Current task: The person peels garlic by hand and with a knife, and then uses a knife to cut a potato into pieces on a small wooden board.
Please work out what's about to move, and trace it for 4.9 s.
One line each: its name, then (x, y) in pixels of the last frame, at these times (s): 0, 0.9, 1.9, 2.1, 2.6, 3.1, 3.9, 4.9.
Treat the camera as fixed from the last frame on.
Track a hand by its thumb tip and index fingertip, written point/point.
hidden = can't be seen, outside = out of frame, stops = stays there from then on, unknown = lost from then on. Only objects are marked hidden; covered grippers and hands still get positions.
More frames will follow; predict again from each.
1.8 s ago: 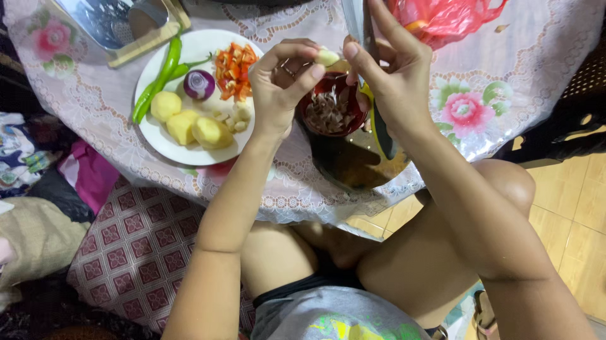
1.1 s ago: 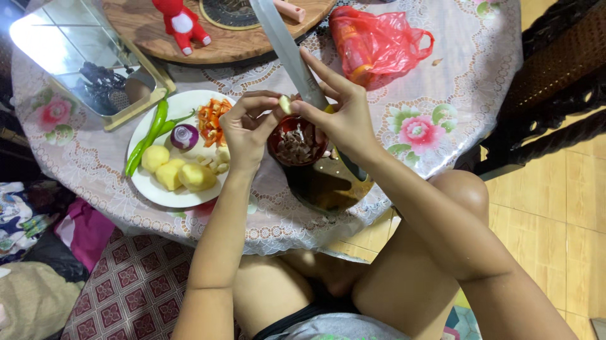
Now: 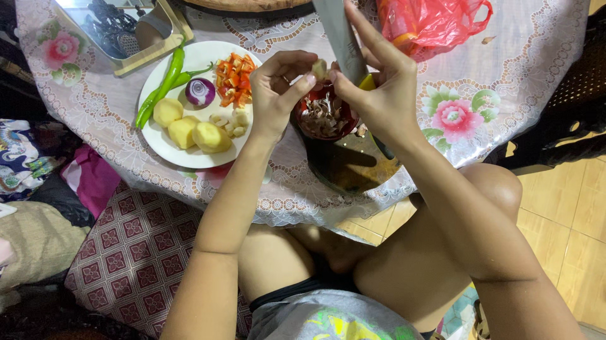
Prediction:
large knife with yellow and black handle: (348, 55) (343, 55) (356, 49) (339, 55) (336, 57) (326, 52) (320, 56) (337, 41)
left hand: (312, 77)/(311, 57) (315, 79)/(314, 57) (313, 78)/(316, 59) (315, 81)/(319, 62) (316, 86)/(321, 68) (314, 83)/(312, 67) (313, 85)/(309, 67) (322, 83)/(327, 72)
right hand: (323, 65)/outside (317, 77)/(325, 2) (334, 70)/(352, 4) (318, 75)/(327, 10) (312, 79)/(323, 11) (334, 84)/(331, 28) (328, 86)/(328, 38) (339, 74)/(347, 21)

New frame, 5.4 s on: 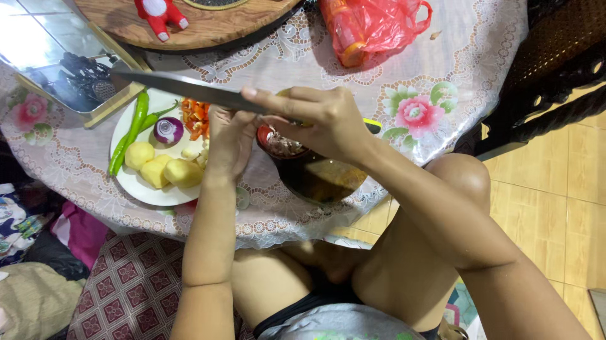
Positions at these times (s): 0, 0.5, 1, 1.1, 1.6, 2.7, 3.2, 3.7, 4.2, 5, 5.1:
large knife with yellow and black handle: (241, 101) (279, 80) (292, 97) (291, 100) (290, 90) (257, 90) (286, 85) (285, 90) (284, 81) (280, 89) (281, 89)
plump garlic clove: (247, 91) (225, 81) (235, 104) (240, 106) (255, 103) hidden (228, 89) (229, 85) (250, 95) (261, 102) (262, 102)
left hand: (251, 107)/(255, 98) (219, 89)/(226, 78) (232, 112)/(239, 100) (237, 112)/(243, 101) (253, 107)/(258, 96) (264, 110)/(266, 110) (218, 91)/(232, 85) (224, 92)/(236, 79) (252, 104)/(255, 85) (260, 110)/(267, 95) (262, 111)/(267, 97)
right hand: (271, 123)/(249, 91) (281, 108)/(276, 62) (290, 118)/(276, 81) (291, 118)/(269, 81) (280, 84)/(284, 88) (265, 113)/(248, 70) (273, 101)/(270, 63) (280, 95)/(272, 60) (276, 90)/(274, 55) (272, 98)/(272, 56) (274, 96)/(272, 57)

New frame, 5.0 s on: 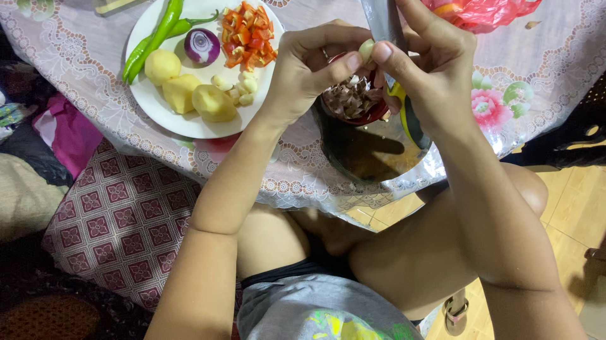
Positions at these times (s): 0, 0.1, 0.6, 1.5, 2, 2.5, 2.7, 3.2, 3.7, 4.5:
plump garlic clove: (365, 50) (366, 50) (353, 37) (239, 89) (244, 104) stops
large peeled potato: (214, 103) (214, 103) (214, 103) (214, 103) (212, 104) (212, 110) (213, 105) (185, 92) (193, 100) (207, 114)
left hand: (357, 60)/(368, 44) (359, 62)/(368, 45) (344, 55)/(353, 28) (243, 89)/(234, 70) (218, 94)/(204, 63) (230, 111)/(207, 67) (231, 108)/(210, 76) (205, 103)/(180, 71) (221, 86)/(217, 80) (213, 63)/(212, 60)
right hand: (376, 49)/outside (378, 47)/outside (377, 52)/outside (376, 72)/(384, 47) (381, 65)/(396, 56) (379, 71)/(406, 59) (379, 71)/(408, 57) (386, 72)/(392, 43) (389, 75)/(391, 49) (385, 63)/(405, 42)

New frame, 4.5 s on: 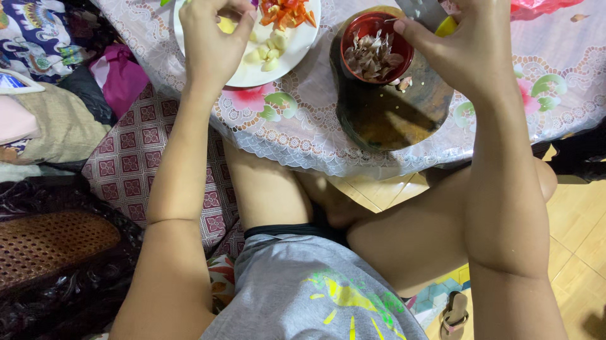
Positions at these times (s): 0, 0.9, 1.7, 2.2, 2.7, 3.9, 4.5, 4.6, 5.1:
large knife with yellow and black handle: (424, 11) (456, 10) (459, 14) (485, 24) (513, 35) (504, 80) (443, 101) stops
small garlic clove: hidden hidden (351, 24) hidden hidden (420, 94) stops
left hand: (248, 16)/(247, 13) (355, 42)/(356, 34) (352, 25)/(361, 19) (413, 105)/(415, 102) (414, 109)/(421, 103) (413, 106)/(419, 98) stops
right hand: (409, 31)/(432, 10) (430, 16)/(454, 9) (432, 20)/(451, 11) unknown

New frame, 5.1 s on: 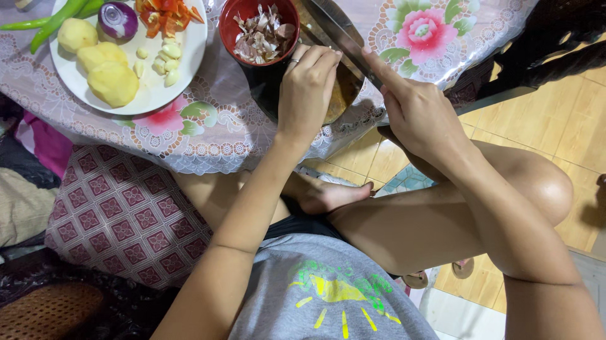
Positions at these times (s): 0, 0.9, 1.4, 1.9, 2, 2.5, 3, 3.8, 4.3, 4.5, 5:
large knife with yellow and black handle: (354, 51) (381, 17) outside outside outside outside outside outside outside outside outside
small garlic clove: (339, 53) (341, 46) outside outside outside outside outside outside outside outside hidden
left hand: (334, 63)/(336, 54) (333, 62)/(336, 51) outside outside outside outside outside outside outside outside outside
right hand: (386, 92)/(368, 46) (394, 45)/outside outside outside outside outside outside outside outside outside outside

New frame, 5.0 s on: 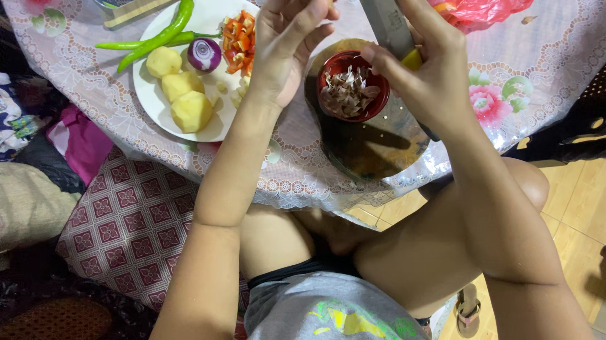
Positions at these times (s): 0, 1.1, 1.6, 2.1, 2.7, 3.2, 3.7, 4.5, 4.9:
large knife with yellow and black handle: (394, 30) (400, 25) (394, 32) (391, 33) (384, 34) (371, 29) (402, 21) (384, 34) (385, 34)
small garlic clove: hidden (329, 13) (358, 32) (362, 37) (360, 45) (358, 52) (343, 21) (364, 50) (363, 43)
left hand: (315, 12)/outside (319, 29)/(322, 13) (348, 41)/(357, 22) (355, 49)/(362, 32) (356, 52)/(359, 41) (350, 56)/(358, 38) (331, 32)/(341, 7) (356, 60)/(362, 40) (356, 55)/(360, 37)
right hand: (372, 48)/outside (388, 32)/(383, 2) (369, 42)/outside (377, 45)/outside (373, 51)/outside (367, 54)/outside (388, 41)/outside (367, 49)/outside (368, 46)/outside

